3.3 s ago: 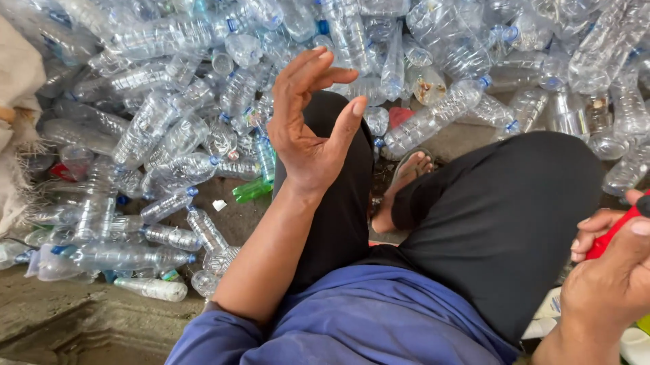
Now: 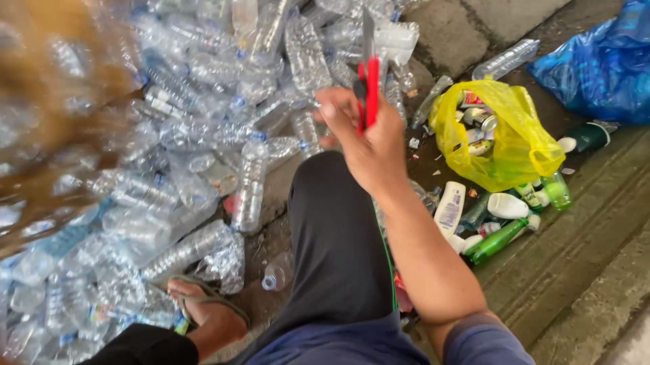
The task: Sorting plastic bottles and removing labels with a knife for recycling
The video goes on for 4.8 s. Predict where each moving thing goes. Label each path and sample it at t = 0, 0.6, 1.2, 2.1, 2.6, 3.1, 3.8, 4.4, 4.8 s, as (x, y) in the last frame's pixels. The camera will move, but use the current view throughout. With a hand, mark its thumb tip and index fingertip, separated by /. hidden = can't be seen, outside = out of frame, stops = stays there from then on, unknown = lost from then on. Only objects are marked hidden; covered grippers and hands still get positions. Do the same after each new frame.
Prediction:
red utility knife: (369, 86) (479, 75) (546, 82) (504, 40) (490, 25) (475, 39) (214, 131) (113, 224) (126, 213)
woven bamboo basket: (51, 122) outside (497, 2) (490, 20) (444, 24) (449, 35) stops
crushed clear bottle: hidden (397, 162) (397, 162) (397, 162) (397, 162) (397, 162) (399, 175) (438, 136) hidden
left hand: (157, 104)/(120, 122) (431, 49)/(443, 43) (476, 57)/(493, 50) unknown
right hand: (331, 107)/(335, 100) (534, 45)/(489, 36) (576, 60)/(569, 57) (529, 4)/(519, 14) (490, 10)/(485, 23) (480, 32)/(472, 32) (400, 157)/(415, 157) (463, 134)/(463, 139) unknown

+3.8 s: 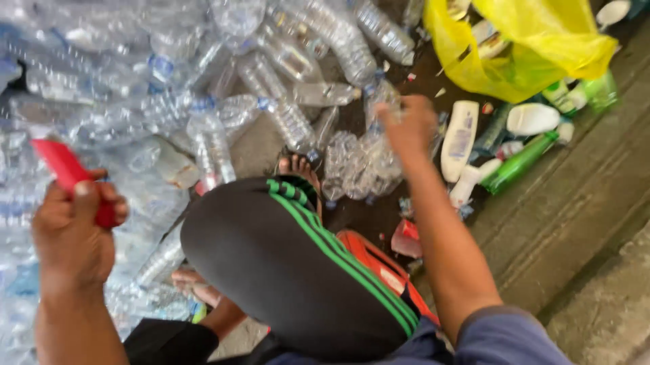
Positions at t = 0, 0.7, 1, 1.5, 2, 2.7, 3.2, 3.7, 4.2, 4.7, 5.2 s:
red utility knife: (73, 180) (47, 291) (33, 300) (39, 307) (36, 306) (40, 315) (47, 314) (28, 323) (35, 329) (39, 336) (45, 333)
crushed clear bottle: (382, 112) (422, 48) hidden hidden hidden hidden hidden hidden hidden hidden hidden
crushed clear bottle: (417, 136) (417, 136) (417, 136) (417, 136) (403, 144) hidden hidden hidden hidden hidden hidden
crushed clear bottle: (378, 167) (378, 167) (378, 167) (378, 167) (378, 167) (378, 167) (363, 136) (375, 125) hidden hidden hidden
crushed clear bottle: (341, 165) (341, 165) (341, 165) (341, 165) (341, 165) (341, 165) (341, 165) (341, 165) (341, 165) (329, 148) (349, 153)
left hand: (82, 183)/(90, 174) (54, 294)/(64, 282) (40, 298)/(52, 288) (45, 303)/(54, 294) (44, 303)/(53, 296) (51, 310)/(56, 302) (56, 309)/(61, 302) (38, 319)/(45, 311) (46, 324)/(51, 316) (52, 329)/(55, 321) (52, 328)/(57, 319)
right hand: (369, 108)/(391, 99) (452, 58)/(452, 65) unknown

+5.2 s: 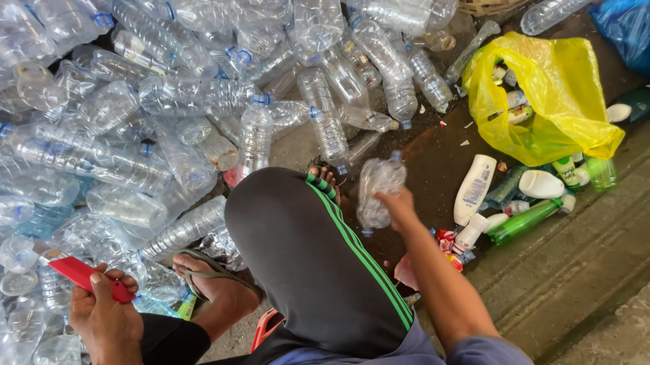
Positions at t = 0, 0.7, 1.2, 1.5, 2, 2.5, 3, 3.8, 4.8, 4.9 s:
red utility knife: (87, 277) (47, 303) (56, 284) (73, 267) (80, 258) (73, 256) (64, 259) (130, 251) (25, 353) (25, 354)
large clear bottle: (318, 20) (318, 20) outside (297, 9) hidden hidden hidden hidden hidden hidden
small clear bottle with blue cap: (288, 114) (288, 114) (288, 114) (288, 114) (288, 114) (288, 114) (280, 97) (213, 207) (96, 248) (97, 248)
crushed clear bottle with blue cap: hidden (268, 247) (268, 247) (268, 247) (268, 247) (268, 247) (268, 247) (268, 247) (257, 270) (260, 275)
left hand: (95, 274)/(100, 267) (60, 302)/(68, 294) (68, 282)/(74, 274) (87, 264)/(89, 257) (93, 256)/(97, 251) (85, 251)/(90, 248) (76, 252)/(83, 248) (152, 240)/(156, 247) (47, 317)/(66, 335) (45, 318)/(64, 334)
right hand: (378, 196)/(386, 187) outside (307, 33)/(325, 38) (313, 26)/(325, 17) outside (273, 74)/(266, 60) (288, 113)/(292, 83) (231, 219)/(218, 191) (280, 267)/(249, 260) (282, 272)/(250, 262)

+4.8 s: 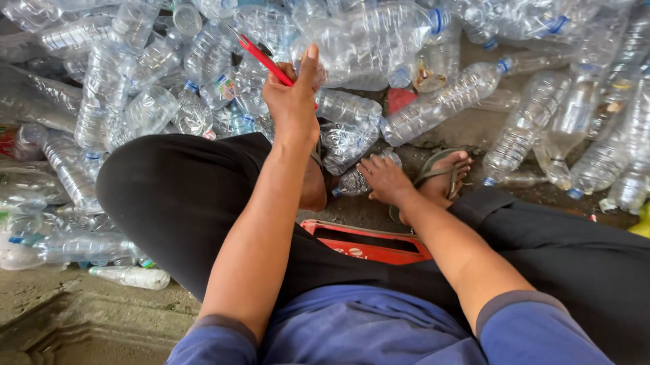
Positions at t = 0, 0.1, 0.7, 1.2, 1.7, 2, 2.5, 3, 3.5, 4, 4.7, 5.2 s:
red utility knife: (267, 63) (265, 63) (221, 40) (192, 58) (194, 68) (189, 59) (190, 63) (237, 34) (263, 28) (350, 49) (498, 81) (455, 120)
small clear bottle with blue cap: (366, 43) (363, 43) hidden hidden hidden hidden (267, 40) outside (360, 34) (410, 103) (384, 163) (382, 164)
crushed clear bottle with blue cap: (364, 176) (362, 182) (354, 192) (354, 192) (354, 192) (354, 192) (354, 192) (373, 170) (535, 101) hidden hidden hidden
left hand: (310, 56)/(290, 81) (307, 55)/(288, 79) (247, 17)/(233, 37) (223, 35)/(218, 62) (208, 41)/(199, 57) (209, 37)/(198, 60) (221, 33)/(215, 60) (273, 10)/(255, 44) (309, 23)/(286, 47) (405, 82)/(363, 77) (392, 164)/(401, 136) (361, 189)/(376, 152)
right hand: (373, 192)/(361, 163) (369, 196)/(359, 165) (374, 170)/(388, 151) (349, 151)/(369, 133) (345, 118)/(365, 92) (367, 106)/(393, 79) (420, 131)/(417, 125) (398, 177)/(388, 158) (527, 109)/(538, 106) outside (492, 79)/(471, 85) (451, 129)/(456, 130)

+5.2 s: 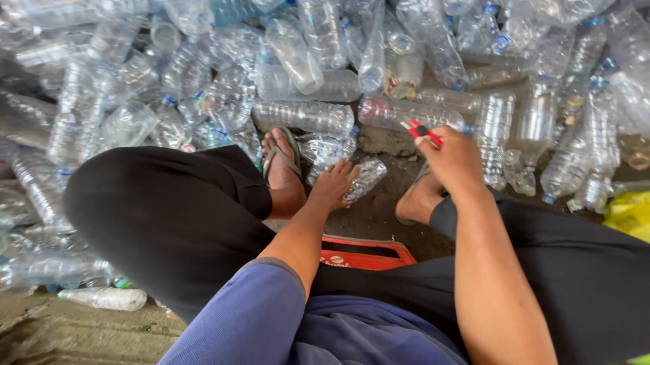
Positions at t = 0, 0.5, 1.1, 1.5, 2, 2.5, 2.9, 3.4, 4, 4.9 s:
red utility knife: (425, 134) (396, 176) (377, 205) (368, 197) (419, 174) (455, 168) (544, 189) (637, 200) outside outside
small clear bottle with blue cap: (362, 179) (353, 200) (352, 200) (351, 200) (356, 198) (346, 202) (352, 205) (348, 205) (357, 215) outside
left hand: (343, 206)/(355, 168) (328, 198)/(351, 186) (322, 195)/(346, 186) (324, 196)/(348, 186) (326, 200)/(350, 186) (337, 205)/(342, 200) (329, 201)/(337, 197) (332, 210)/(340, 196) (328, 202)/(331, 199) (383, 139)/(394, 106)
right hand: (422, 144)/(427, 144) (401, 186)/(400, 178) (380, 205)/(383, 208) (377, 208)/(382, 213) (429, 191)/(432, 186) (470, 199)/(460, 170) (551, 212)/(543, 185) (641, 209)/(616, 222) outside outside

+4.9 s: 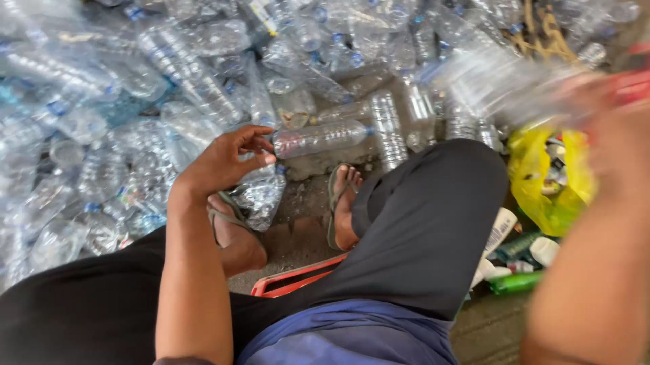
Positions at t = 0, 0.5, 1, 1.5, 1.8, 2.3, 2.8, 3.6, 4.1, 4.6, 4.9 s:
red utility knife: (620, 89) (530, 90) (477, 90) (482, 75) (392, 71) (550, 140) (584, 285) (561, 269) (560, 232) (583, 236) (506, 200)
blue-tinted bottle: (127, 106) (127, 106) (127, 106) (145, 49) (222, 24) outside (595, 269) (548, 258) (562, 243) (539, 256) (539, 256)
large clear bottle with blue cap: (303, 69) (303, 69) (303, 69) (303, 69) (303, 69) (303, 69) (303, 69) (303, 69) (303, 69) (316, 42) (309, 21)
left hand: (271, 164)/(272, 133) (204, 133)/(178, 132) (146, 101)/(140, 85) (158, 92)/(131, 88) (177, 43)/(170, 36) (491, 112)/(487, 60) (215, 95)/(219, 75) (203, 115)/(197, 105) (260, 101)/(238, 69) (281, 61)/(297, 45) (264, 61)/(255, 46)
right hand: (512, 103)/(545, 109) (481, 62)/(481, 49) (454, 85)/(461, 92) (448, 96)/(460, 84) (367, 93)/(366, 74) (513, 137)/(504, 127) (572, 260)/(558, 275) (538, 262)/(550, 287) (539, 227)/(550, 239) (566, 219)/(571, 228) (569, 191)/(576, 179)

